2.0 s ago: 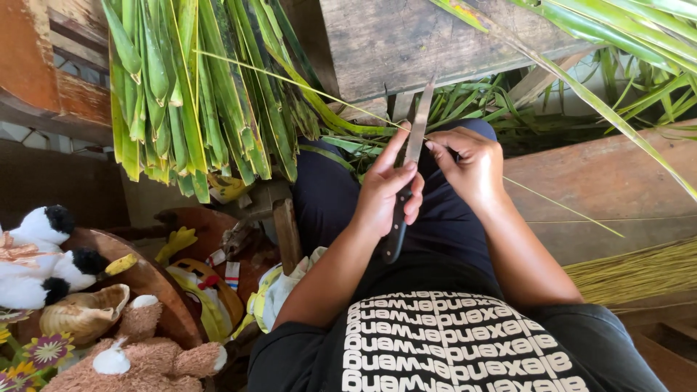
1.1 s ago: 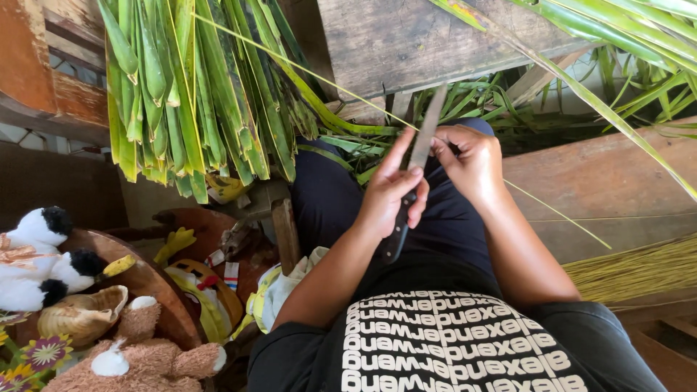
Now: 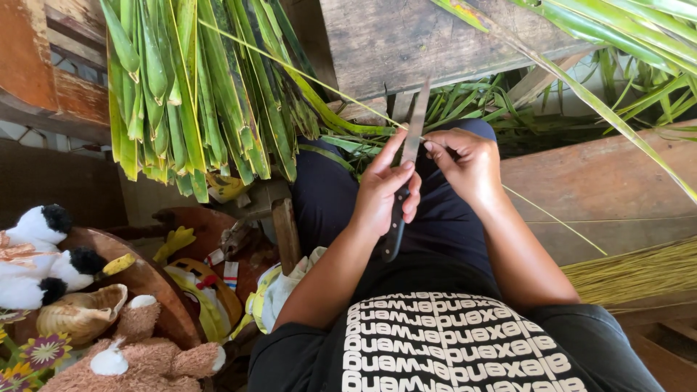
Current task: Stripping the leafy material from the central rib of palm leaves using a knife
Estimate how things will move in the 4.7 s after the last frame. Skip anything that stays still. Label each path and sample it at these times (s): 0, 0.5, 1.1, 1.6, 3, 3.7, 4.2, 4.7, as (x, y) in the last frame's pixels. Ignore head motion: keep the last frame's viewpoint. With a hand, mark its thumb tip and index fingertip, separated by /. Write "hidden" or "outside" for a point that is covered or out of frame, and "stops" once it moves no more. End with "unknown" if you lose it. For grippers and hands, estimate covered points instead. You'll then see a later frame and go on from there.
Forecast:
black-handled knife: (408, 166) (365, 150) (374, 148) (420, 170) (392, 153) (383, 155) (408, 166) (410, 167)
thin palm leaf rib: (412, 133) (428, 139) (370, 119) (354, 109) (389, 124) (389, 115) (373, 112) (383, 114)
left hand: (410, 166)/(400, 127) (365, 146)/(347, 115) (374, 148)/(365, 116) (424, 174)/(416, 131) (394, 157)/(381, 121) (385, 152)/(367, 115) (410, 166)/(400, 127) (413, 168)/(401, 129)

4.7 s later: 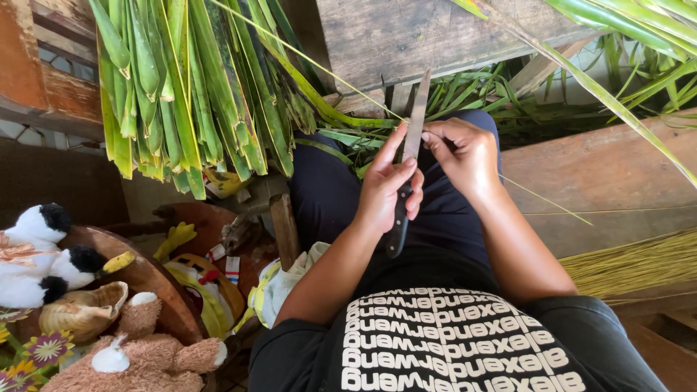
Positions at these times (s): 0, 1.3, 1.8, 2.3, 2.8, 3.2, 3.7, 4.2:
black-handled knife: (409, 161) (420, 164) (384, 148) (377, 145) (413, 155) (414, 140) (395, 136) (387, 120)
thin palm leaf rib: (381, 107) (393, 107) (388, 114) (399, 102) (489, 77) (412, 123) (394, 121) (430, 106)
left hand: (412, 162)/(400, 123) (423, 167)/(415, 124) (384, 146)/(371, 112) (378, 144)/(359, 110) (412, 176)/(416, 134) (413, 150)/(408, 105) (395, 147)/(394, 110) (402, 141)/(401, 135)
right hand: (426, 136)/(423, 134) (434, 134)/(431, 137) (436, 137)/(431, 137) (438, 134)/(435, 131) (494, 70)/(502, 66) (438, 115)/(437, 119) (433, 139)/(445, 100) (440, 116)/(437, 116)

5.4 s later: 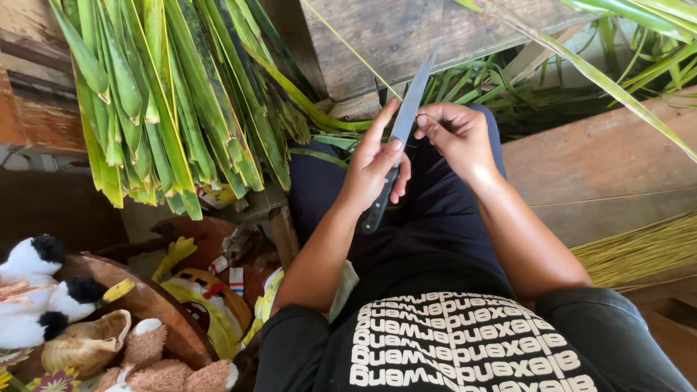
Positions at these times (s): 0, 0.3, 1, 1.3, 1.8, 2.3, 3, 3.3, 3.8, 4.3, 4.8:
black-handled knife: (399, 139) (401, 141) (402, 143) (384, 134) (401, 143) (380, 133) (390, 138) (376, 133) (395, 142) (376, 133) (357, 128)
thin palm leaf rib: (397, 97) (393, 101) (382, 98) (387, 108) (387, 103) (395, 120) (396, 122) (398, 120) (398, 117) (398, 123) (406, 129)
left hand: (397, 143)/(392, 102) (402, 143)/(396, 100) (402, 141)/(394, 101) (385, 130)/(376, 94) (403, 141)/(395, 103) (380, 129)/(374, 95) (389, 134)/(382, 100) (376, 128)/(355, 93) (394, 137)/(385, 102) (377, 129)/(362, 94) (356, 120)/(343, 91)
right hand: (420, 120)/(417, 119) (412, 121)/(409, 119) (412, 128)/(409, 121) (417, 134)/(413, 127) (411, 129)/(408, 124) (421, 138)/(415, 132) (417, 137)/(411, 131) (422, 137)/(418, 130) (420, 134)/(416, 129) (421, 139)/(416, 134) (425, 140)/(421, 135)

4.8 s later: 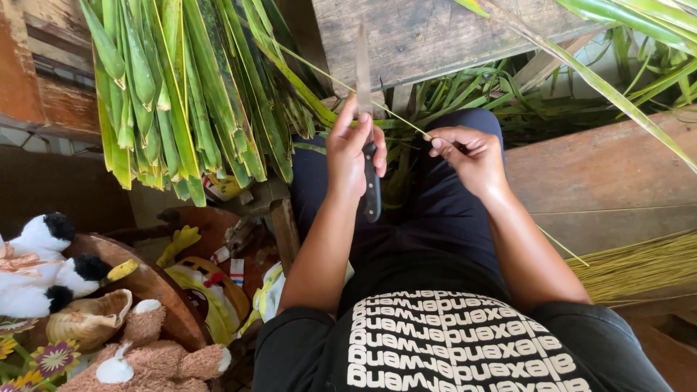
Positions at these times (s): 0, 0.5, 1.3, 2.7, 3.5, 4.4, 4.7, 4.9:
black-handled knife: (366, 123) (422, 156) (420, 153) (395, 139) (392, 138) (393, 142) (420, 159) (416, 155)
thin palm leaf rib: (414, 127) (423, 115) (420, 117) (417, 127) (420, 131) (443, 142) stops
left hand: (365, 115)/(354, 86) (425, 152)/(418, 112) (423, 149)/(416, 109) (396, 134)/(387, 101) (394, 132)/(387, 100) (394, 133)/(382, 97) (425, 154)/(418, 114) (419, 150)/(412, 113)

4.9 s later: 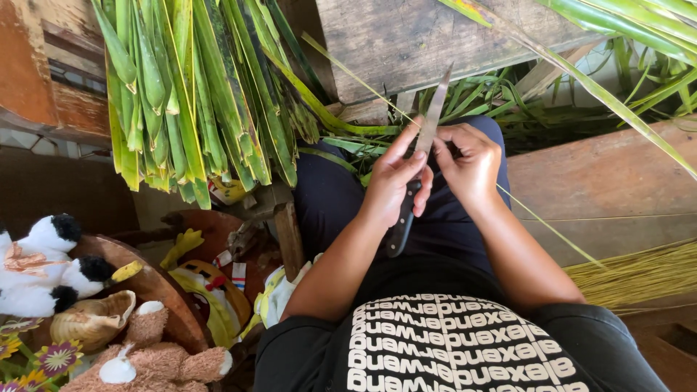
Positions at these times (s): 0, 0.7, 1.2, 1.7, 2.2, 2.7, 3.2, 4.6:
black-handled knife: (419, 160) (407, 157) (389, 149) (417, 160) (390, 142) (420, 158) (398, 144) (406, 145)
thin palm leaf rib: (452, 147) (452, 152) (460, 164) (473, 170) (479, 172) (480, 172) (482, 174) (493, 180)
left hand: (422, 154)/(416, 118) (409, 148)/(398, 113) (389, 140)/(377, 110) (420, 155)/(411, 119) (389, 135)/(376, 104) (421, 153)/(413, 119) (398, 138)/(387, 105) (407, 140)/(396, 108)

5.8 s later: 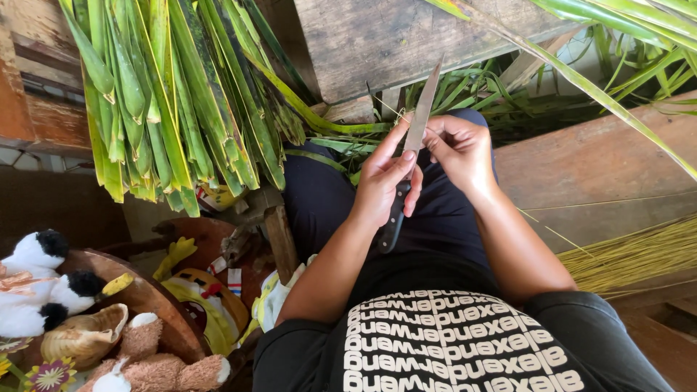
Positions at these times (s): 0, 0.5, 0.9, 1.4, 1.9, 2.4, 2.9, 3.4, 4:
black-handled knife: (411, 155) (376, 139) (379, 141) (410, 158) (409, 160) (392, 152) (412, 163) (396, 158) (398, 156)
thin palm leaf rib: (479, 176) (480, 180) (477, 181) (473, 175) (469, 173) (469, 172) (436, 148) (444, 152) (441, 151)
left hand: (410, 154)/(405, 115) (375, 136)/(360, 98) (377, 136)/(365, 100) (409, 156)/(405, 117) (410, 156)/(402, 117) (392, 146)/(380, 106) (413, 160)/(406, 120) (396, 152)/(386, 113) (398, 151)/(385, 110)

